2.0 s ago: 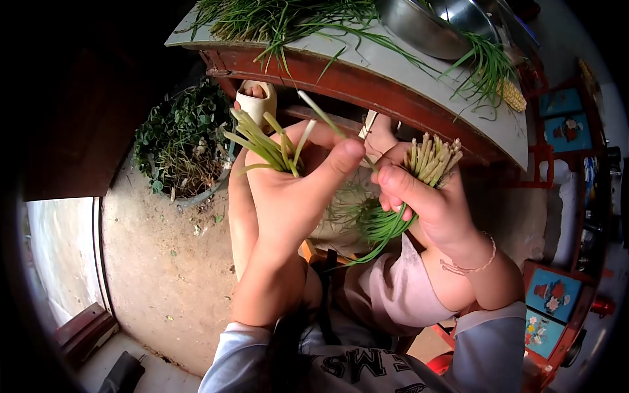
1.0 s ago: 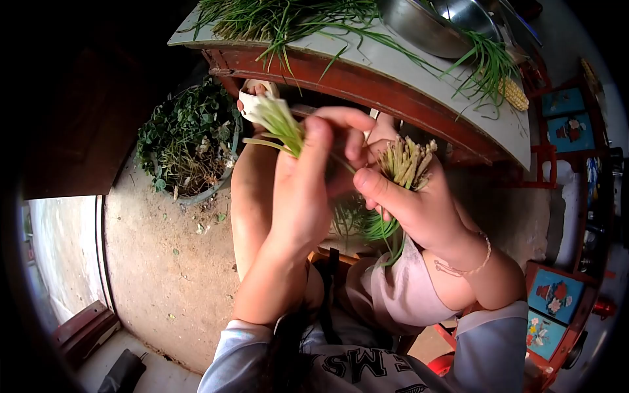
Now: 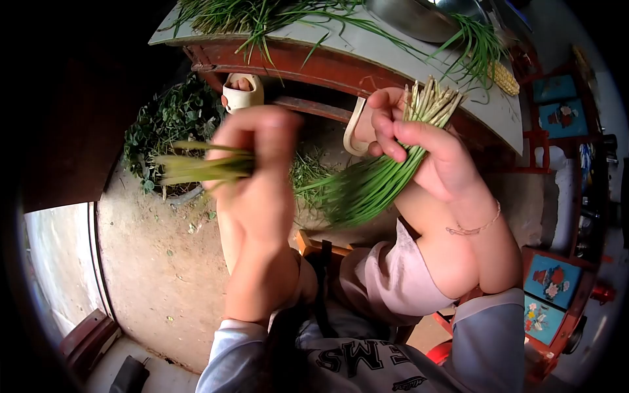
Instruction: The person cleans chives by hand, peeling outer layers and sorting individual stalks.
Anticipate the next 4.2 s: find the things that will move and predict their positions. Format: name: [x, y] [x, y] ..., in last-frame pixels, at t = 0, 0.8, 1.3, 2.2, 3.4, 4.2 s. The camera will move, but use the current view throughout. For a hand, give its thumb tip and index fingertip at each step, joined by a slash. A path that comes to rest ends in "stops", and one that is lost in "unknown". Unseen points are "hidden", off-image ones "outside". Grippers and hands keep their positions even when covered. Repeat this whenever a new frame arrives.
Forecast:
bunch of peeled chives: [216, 167] [320, 133] [286, 121] [283, 120] [303, 143] [315, 136]
bunch of unpeeled chives: [398, 162] [410, 141] [419, 148] [437, 145] [423, 143] [431, 144]
left hand: [274, 111]/[281, 121] [375, 143]/[368, 146] [356, 134]/[351, 136] [340, 145]/[335, 146] [372, 166]/[363, 166] [371, 165]/[371, 166]
right hand: [402, 122]/[374, 107] [394, 138]/[383, 122] [381, 134]/[375, 121] [458, 85]/[453, 82] [379, 143]/[377, 142] [380, 147]/[375, 137]

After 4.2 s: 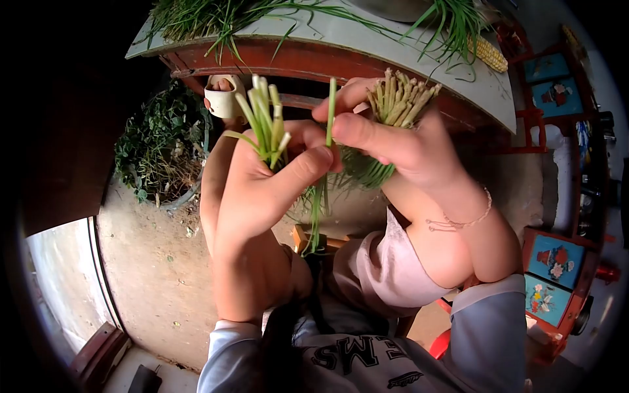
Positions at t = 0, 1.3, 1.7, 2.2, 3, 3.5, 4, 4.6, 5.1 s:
bunch of peeled chives: [267, 130] [202, 162] [263, 134] [215, 128] [214, 127] [156, 158] [240, 134] [176, 122] [194, 151]
bunch of unpeeled chives: [393, 123] [381, 157] [372, 157] [371, 144] [371, 138] [403, 111] [377, 148] [390, 163] [400, 158]
left hand: [329, 153]/[331, 154] [145, 123]/[163, 145] [340, 137]/[333, 120] [301, 119]/[292, 109] [301, 126]/[289, 116] [209, 107]/[214, 105] [303, 135]/[296, 140] [210, 101]/[204, 93] [256, 111]/[243, 110]
right hand: [333, 132]/[330, 123] [450, 49]/[328, 83] [369, 126]/[302, 101] [348, 94]/[324, 110] [331, 122]/[324, 134] [421, 55]/[391, 65] [310, 160]/[324, 152] [344, 170]/[351, 179] [356, 154]/[358, 166]

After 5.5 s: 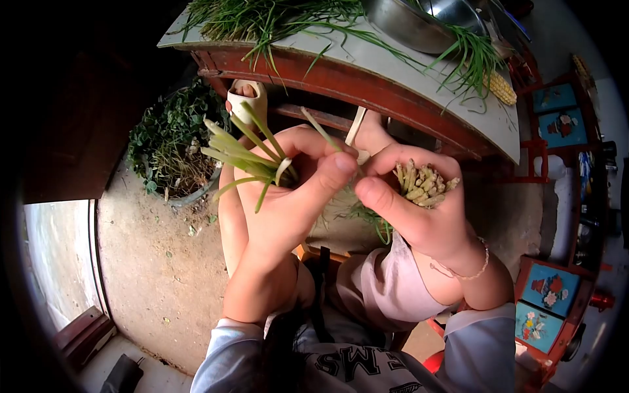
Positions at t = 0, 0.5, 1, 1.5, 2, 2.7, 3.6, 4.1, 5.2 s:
bunch of peeled chives: [260, 162] [277, 173] [291, 188] [200, 140] [247, 116] [248, 144] [338, 164] [312, 149] [372, 178]
bunch of unpeeled chives: [418, 189] [420, 191] [421, 187] [419, 190] [410, 186] [393, 175] [420, 161] [402, 174] [411, 201]
left hand: [348, 162]/[336, 157] [345, 152]/[346, 156] [340, 145]/[336, 156] [245, 108]/[255, 116] [312, 120]/[320, 120] [195, 103]/[224, 84] [382, 165]/[378, 152] [375, 158]/[371, 146] [401, 200]/[402, 172]
right hand: [362, 190]/[369, 188] [364, 191]/[371, 195] [366, 184]/[371, 197] [374, 185]/[374, 200] [374, 170]/[361, 193] [361, 166]/[362, 162] [429, 115]/[391, 107] [395, 142]/[343, 129] [473, 164]/[428, 163]

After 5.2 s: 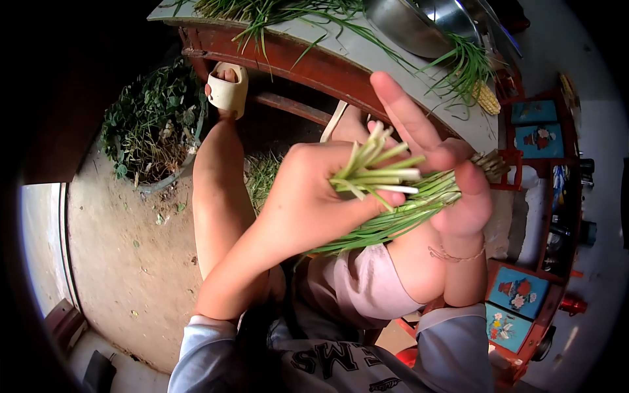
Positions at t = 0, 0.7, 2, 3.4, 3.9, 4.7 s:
bunch of peeled chives: [366, 175] [288, 112] [340, 139] [213, 150] [238, 142] [226, 136]
bunch of unpeeled chives: [418, 201] [422, 187] [390, 177] [434, 169] [371, 174] [358, 169]
thick leafy chive stalk: hidden hidden hidden [237, 125] [278, 121] [273, 124]
left hand: [395, 199]/[397, 171] [280, 123]/[280, 106] [380, 184]/[367, 174] [195, 83]/[207, 89] [252, 86]/[242, 93] [244, 83]/[244, 95]
right hand: [480, 170]/[443, 165] [503, 160]/[481, 148] [404, 122]/[378, 138] [455, 110]/[466, 132] [317, 193]/[324, 173] [309, 181]/[320, 179]

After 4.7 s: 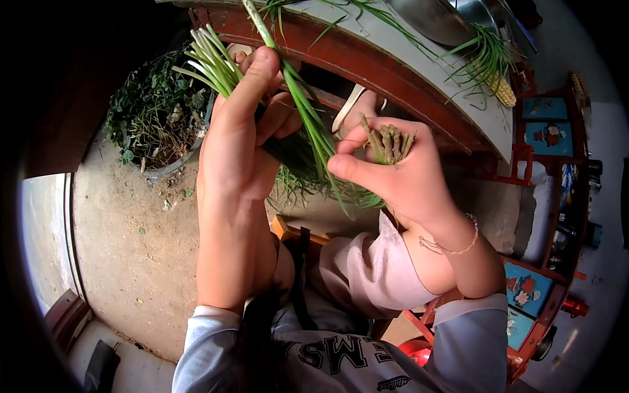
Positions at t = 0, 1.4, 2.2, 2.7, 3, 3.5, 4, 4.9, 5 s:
bunch of peeled chives: [246, 108] [276, 80] [279, 90] [290, 92] [298, 92] [299, 101] [295, 89] [294, 145] [288, 146]
bunch of unpeeled chives: [387, 149] [458, 169] [437, 149] [437, 143] [431, 143] [446, 139] [453, 136] [448, 153] [446, 158]
thick leafy chive stalk: [298, 96] [350, 100] [347, 96] [356, 100] [358, 99] [377, 110] [360, 99] [321, 106] [311, 104]
left hand: [268, 52]/[268, 64] [332, 83]/[347, 78] [339, 91]/[349, 77] [338, 93]/[349, 78] [342, 96]/[355, 79] [363, 107]/[369, 94] [347, 90]/[357, 77] [280, 65]/[288, 51] [266, 60]/[278, 44]
right hand: [334, 160]/[345, 158] [415, 180]/[422, 169] [391, 138]/[402, 129] [400, 133]/[399, 135] [394, 136]/[400, 135] [410, 134]/[413, 132] [431, 114]/[434, 113] [418, 143]/[402, 143] [413, 149]/[395, 148]

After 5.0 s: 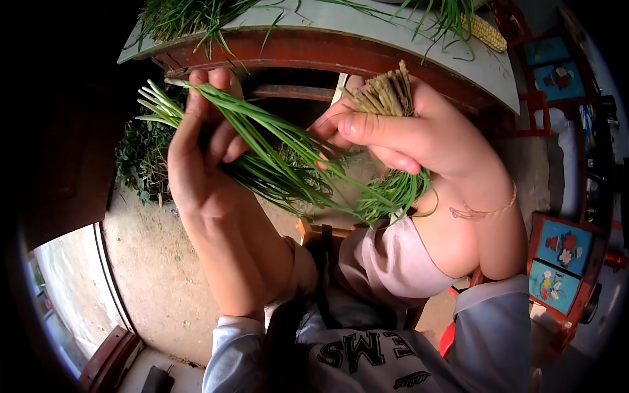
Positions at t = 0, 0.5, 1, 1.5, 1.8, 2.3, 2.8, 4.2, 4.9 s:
bunch of peeled chives: [241, 162] [224, 164] [207, 151] [160, 134] [140, 142] [162, 140] [173, 132] [198, 112] [225, 106]
bunch of unpeeled chives: [393, 128] [399, 113] [378, 131] [339, 132] [347, 153] [347, 147] [373, 124] [400, 123] [397, 118]
thick leafy chive stalk: [251, 116] [247, 117] [222, 100] [224, 99] [214, 109] [224, 91] [224, 92] [272, 94] [278, 106]
left hand: [192, 96]/[201, 76] [175, 98]/[179, 73] [181, 99]/[188, 83] [184, 99]/[200, 85] [169, 106]/[182, 88] [227, 112]/[213, 90] [229, 101]/[231, 81] [245, 98]/[258, 83] [263, 111]/[260, 92]
right hand: [340, 131]/[330, 134] [346, 114]/[338, 107] [341, 126]/[328, 129] [296, 146]/[295, 140] [306, 148]/[302, 157] [310, 136]/[299, 153] [320, 132]/[320, 126] [353, 120]/[361, 109] [348, 122]/[353, 118]

